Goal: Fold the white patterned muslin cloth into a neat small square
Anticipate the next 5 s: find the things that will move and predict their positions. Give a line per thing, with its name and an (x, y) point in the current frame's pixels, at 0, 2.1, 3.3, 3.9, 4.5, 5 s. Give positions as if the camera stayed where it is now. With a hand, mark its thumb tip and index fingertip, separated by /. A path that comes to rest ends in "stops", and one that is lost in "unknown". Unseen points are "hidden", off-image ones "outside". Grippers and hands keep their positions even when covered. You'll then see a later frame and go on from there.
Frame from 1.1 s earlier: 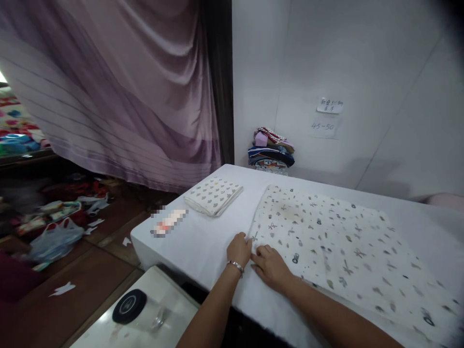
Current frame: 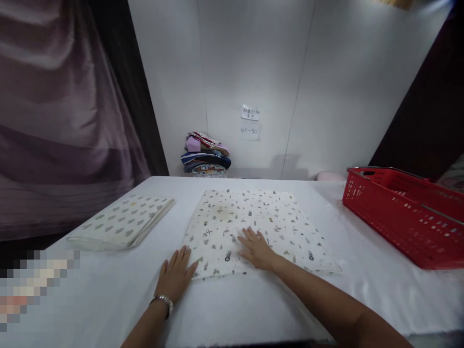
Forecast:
left hand: (193, 264)/(189, 250) (212, 260)/(217, 239) (218, 256)/(215, 243) (223, 275)/(225, 269) (220, 273)/(223, 272) (223, 274)/(227, 275)
right hand: (239, 254)/(237, 238) (277, 197)/(282, 195) (319, 251)/(315, 241) (290, 271)/(282, 266) (253, 271)/(249, 272) (252, 268)/(249, 271)

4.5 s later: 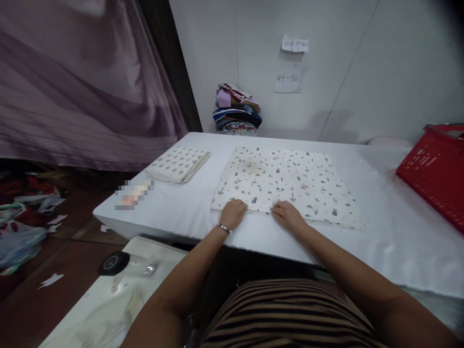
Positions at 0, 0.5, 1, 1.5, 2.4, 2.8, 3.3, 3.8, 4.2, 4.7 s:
white muslin cloth with small animal and plant print: (284, 179) (282, 178) (282, 178) (281, 179) (282, 179) (281, 178) (277, 178) stops
left hand: (246, 208)/(248, 208) (248, 209)/(252, 211) (255, 209)/(255, 211) (252, 211)/(253, 213) (240, 209)/(245, 207) (239, 208)/(244, 206) (238, 207)/(241, 209) (237, 208)/(237, 208) (231, 207)/(230, 206) (224, 203)/(222, 205)
right hand: (273, 212)/(269, 212) (273, 209)/(270, 211) (270, 209)/(267, 209) (267, 212)/(263, 211) (260, 211)/(258, 208) (254, 209)/(252, 208) (252, 208)/(251, 208) (312, 218)/(306, 213) (375, 225)/(368, 225) (359, 220)/(363, 226)

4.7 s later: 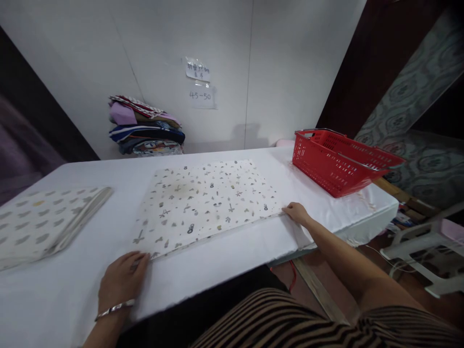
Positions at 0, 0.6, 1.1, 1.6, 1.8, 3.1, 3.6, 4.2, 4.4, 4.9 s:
white muslin cloth with small animal and plant print: (207, 198) (207, 198) (207, 198) (214, 196) (214, 200) stops
left hand: (147, 255)/(147, 258) (138, 254)/(135, 256) unknown
right hand: (284, 209)/(287, 212) (283, 209)/(286, 213) (283, 208)/(285, 210) (286, 209)/(286, 208) (287, 209)/(287, 208) (235, 233)/(230, 232) (228, 233)/(224, 234) stops

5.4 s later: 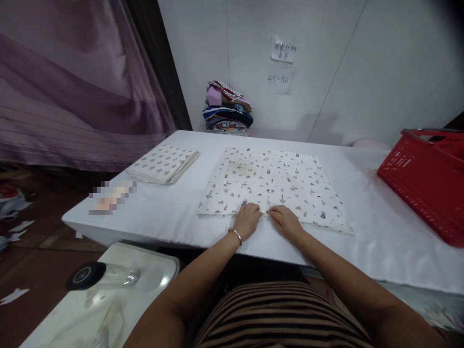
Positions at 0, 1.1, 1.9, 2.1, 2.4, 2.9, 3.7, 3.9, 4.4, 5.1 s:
left hand: (259, 215)/(260, 218) (255, 216)/(257, 217) (241, 217)/(243, 215) (229, 215)/(232, 214) (221, 214)/(225, 211) (231, 212)/(233, 214) (234, 214)/(234, 217) (233, 215)/(234, 218) (233, 215)/(233, 217) (220, 214)/(223, 214)
right hand: (273, 217)/(266, 214) (263, 215)/(260, 217) (259, 216)/(256, 218) (259, 216)/(255, 216) (256, 215)/(253, 215) (251, 214)/(249, 214) (250, 214)/(245, 215) (248, 215)/(243, 215) (241, 215)/(239, 214) (239, 215)/(238, 217)

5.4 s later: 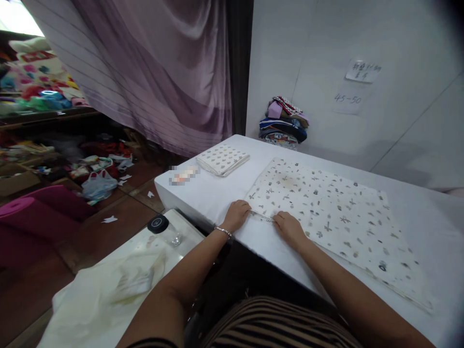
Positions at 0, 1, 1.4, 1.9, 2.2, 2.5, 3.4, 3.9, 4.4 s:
left hand: (249, 210)/(252, 211) (252, 211)/(252, 214) (249, 214)/(250, 216) (247, 212)/(249, 213) (246, 212)/(247, 213) (245, 212)/(246, 213) (240, 209)/(241, 210) stops
right hand: (275, 221)/(273, 222) (269, 218)/(267, 218) (264, 219)/(263, 216) (258, 214)/(257, 215) (258, 215)/(257, 216) (253, 213)/(252, 213) (246, 210)/(246, 210) stops

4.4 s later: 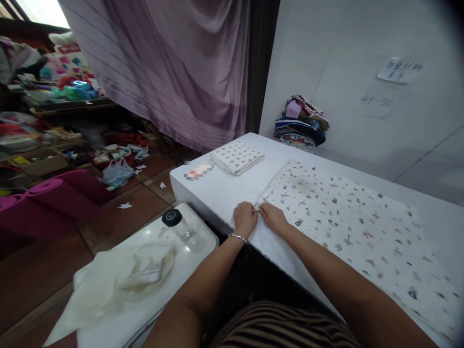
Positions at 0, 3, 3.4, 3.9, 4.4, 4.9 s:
white muslin cloth with small animal and plant print: (346, 217) (331, 203) (330, 203) (331, 205) (338, 211) (337, 215)
left hand: (254, 212)/(254, 210) (255, 208)/(254, 205) (256, 207)/(253, 205) (259, 208)/(254, 205) (262, 213)/(261, 209) (262, 222)/(262, 220)
right hand: (261, 211)/(259, 212) (462, 333)/(462, 340) (463, 331)/outside (460, 334)/outside outside outside

